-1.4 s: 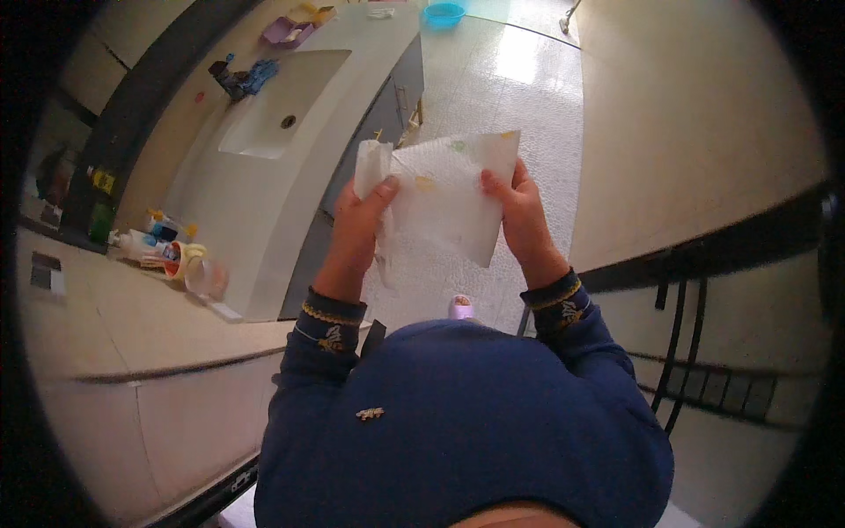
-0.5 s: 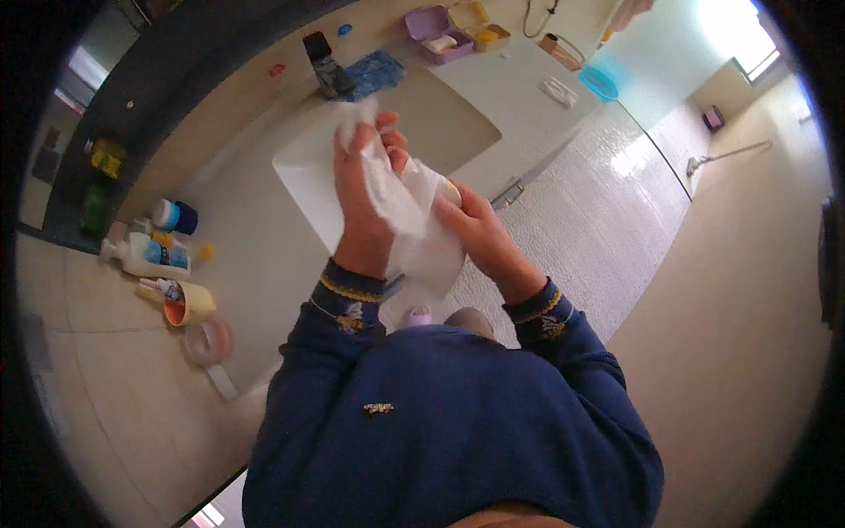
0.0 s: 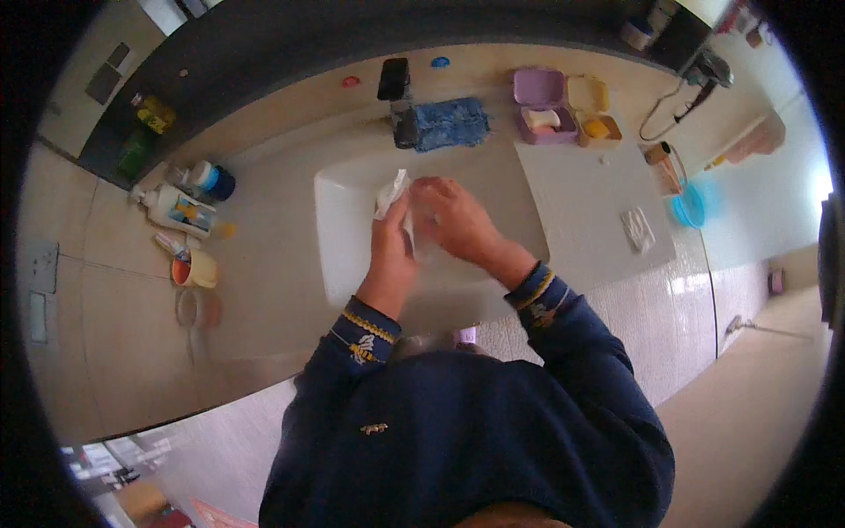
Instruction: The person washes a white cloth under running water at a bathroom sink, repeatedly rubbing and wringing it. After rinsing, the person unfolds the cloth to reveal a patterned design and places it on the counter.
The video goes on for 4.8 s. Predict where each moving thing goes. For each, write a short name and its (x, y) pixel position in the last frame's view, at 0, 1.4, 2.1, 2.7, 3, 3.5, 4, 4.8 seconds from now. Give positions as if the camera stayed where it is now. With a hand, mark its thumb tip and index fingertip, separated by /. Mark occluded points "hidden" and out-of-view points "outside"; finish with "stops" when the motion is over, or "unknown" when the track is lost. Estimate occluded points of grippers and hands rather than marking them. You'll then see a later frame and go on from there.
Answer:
white patterned paper towel: (399, 202) (373, 190) (365, 185) (362, 182) (357, 179) (358, 174) stops
left hand: (404, 193)/(409, 182) (355, 164)/(360, 164) (345, 155)/(349, 159) (340, 152)/(344, 157) (335, 149)/(339, 154) (337, 142)/(340, 147) stops
right hand: (427, 206)/(423, 187) (421, 155)/(414, 155) (411, 165)/(411, 173) (405, 173)/(405, 178) (431, 184)/(431, 172) (412, 170)/(413, 173) (405, 177)/(412, 171) (416, 189)/(415, 177)

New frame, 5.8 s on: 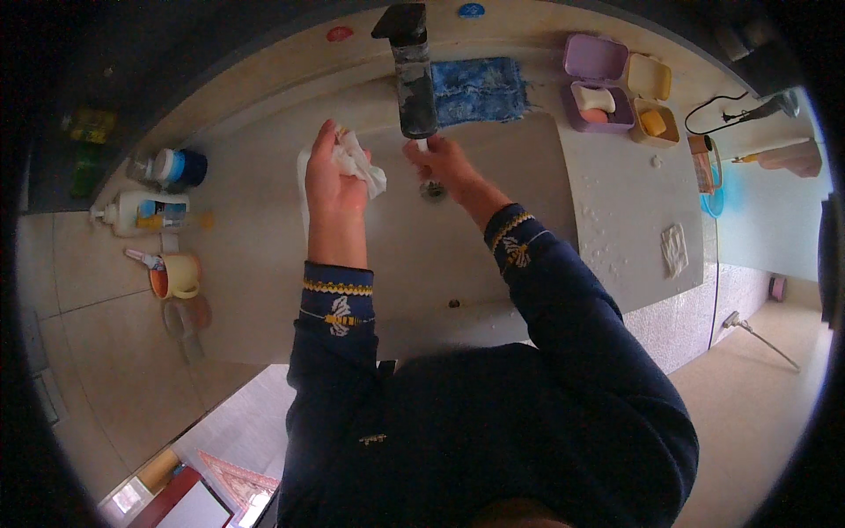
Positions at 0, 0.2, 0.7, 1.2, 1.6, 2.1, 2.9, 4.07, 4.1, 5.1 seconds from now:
white patterned paper towel: (358, 162) (356, 164) (358, 169) (353, 168) (360, 171) (361, 169) (370, 177) (500, 178) (504, 177) (516, 176)
left hand: (328, 123)/(334, 124) (326, 127)/(332, 128) (332, 135)/(337, 137) (329, 136)/(336, 137) (333, 134)/(340, 137) (333, 131)/(340, 134) (350, 147)/(361, 143) (428, 143)/(426, 147) (432, 139)/(433, 144) (467, 157)/(460, 147)
right hand: (410, 149)/(408, 148) (399, 158)/(403, 154) (406, 116)/(403, 115) (390, 126)/(396, 139) (418, 159)/(424, 165) (413, 144)/(413, 139) (407, 129)/(400, 140) (519, 154)/(496, 151) (522, 153)/(499, 150) (535, 155)/(512, 149)

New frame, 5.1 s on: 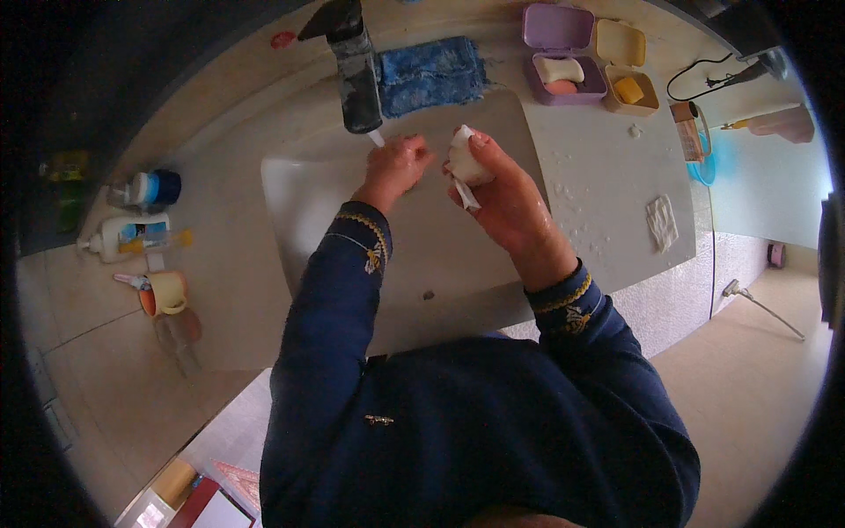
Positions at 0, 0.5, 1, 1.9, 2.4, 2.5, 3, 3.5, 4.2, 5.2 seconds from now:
left hand: (429, 145)/(423, 135) (328, 147)/(346, 152) (422, 146)/(416, 138) (413, 140)/(405, 137) (441, 151)/(429, 149) (430, 145)/(416, 148) (430, 138)/(416, 134) (377, 113)/(388, 128) (383, 129)/(383, 126) (420, 149)/(414, 151)

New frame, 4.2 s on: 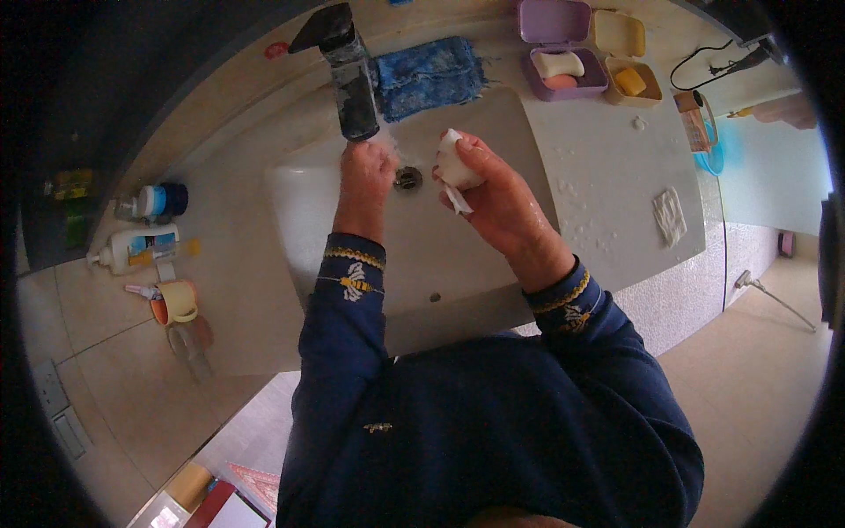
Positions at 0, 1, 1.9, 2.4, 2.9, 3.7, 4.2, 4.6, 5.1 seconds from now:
left hand: (380, 134)/(381, 130) (420, 151)/(415, 153) (392, 143)/(385, 153) (407, 147)/(407, 150) (364, 127)/(377, 137) (392, 131)/(397, 143) (362, 126)/(372, 134) (404, 99)/(403, 101) (333, 150)/(338, 154)

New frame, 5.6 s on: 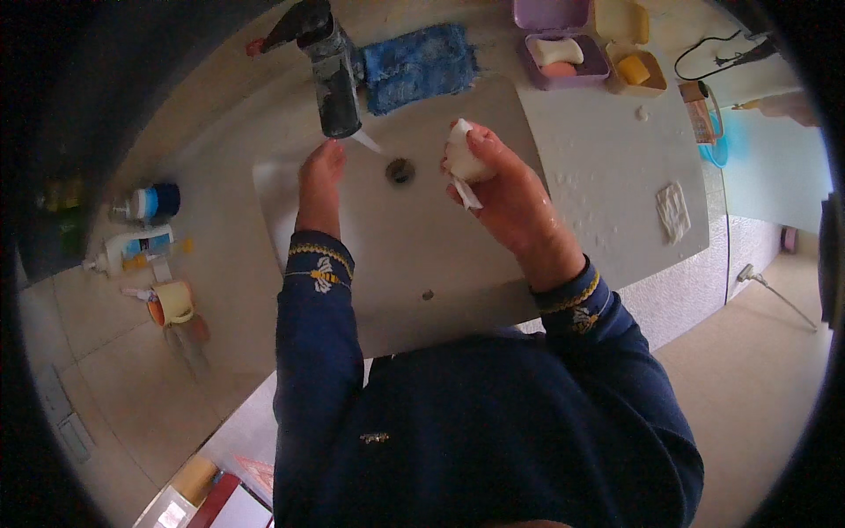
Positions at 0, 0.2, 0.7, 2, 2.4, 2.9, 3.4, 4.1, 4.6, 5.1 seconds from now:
white patterned paper towel: (463, 158) (463, 156) (457, 160) (448, 161) (439, 165) (439, 163) (435, 167) (441, 165) (450, 164) (449, 158)
left hand: (327, 140)/(332, 140) (332, 140)/(336, 144) (400, 139)/(401, 136) (422, 150)/(408, 149) (417, 149)/(414, 137) (364, 117)/(383, 130) (383, 101)/(389, 111) (358, 139)/(364, 145) (404, 125)/(400, 142) (379, 141)/(387, 144)
right hand: (482, 130)/(454, 129) (479, 129)/(451, 128) (477, 133)/(452, 130) (467, 133)/(441, 132) (455, 137)/(429, 134) (452, 138)/(432, 137) (450, 141)/(426, 138) (458, 138)/(432, 136) (465, 137)/(441, 133) (467, 132)/(443, 130)

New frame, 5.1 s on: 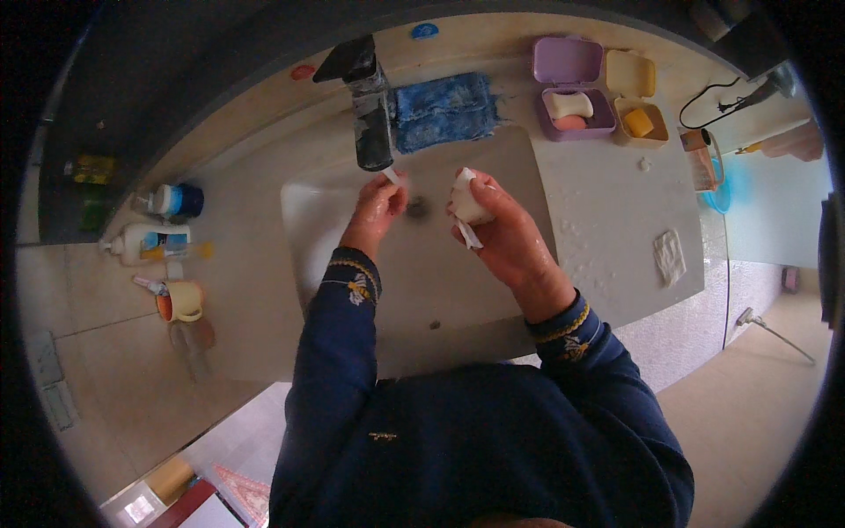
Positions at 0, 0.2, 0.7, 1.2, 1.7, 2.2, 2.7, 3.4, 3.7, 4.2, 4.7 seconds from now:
white patterned paper towel: (466, 202) (464, 206) (465, 205) (463, 208) (461, 210) (450, 183) (349, 208) (341, 208) (339, 207) (337, 202) (326, 204)
left hand: (400, 178)/(407, 182) (439, 176)/(434, 179) (407, 165)/(414, 180) (407, 157)/(412, 162) (432, 152)/(420, 159) (387, 158)/(397, 163) (327, 188)/(340, 187) (323, 186)/(331, 185) (321, 187)/(327, 186) (319, 180)/(327, 182) (309, 182)/(314, 184)
right hand: (485, 180)/(463, 176) (485, 183)/(462, 180) (480, 182)/(459, 179) (480, 183)/(457, 182) (478, 186)/(455, 184) (456, 170)/(446, 163) (397, 171)/(395, 167) (369, 169)/(375, 174) (352, 153)/(356, 165) (402, 196)/(404, 182) (385, 176)/(387, 183)

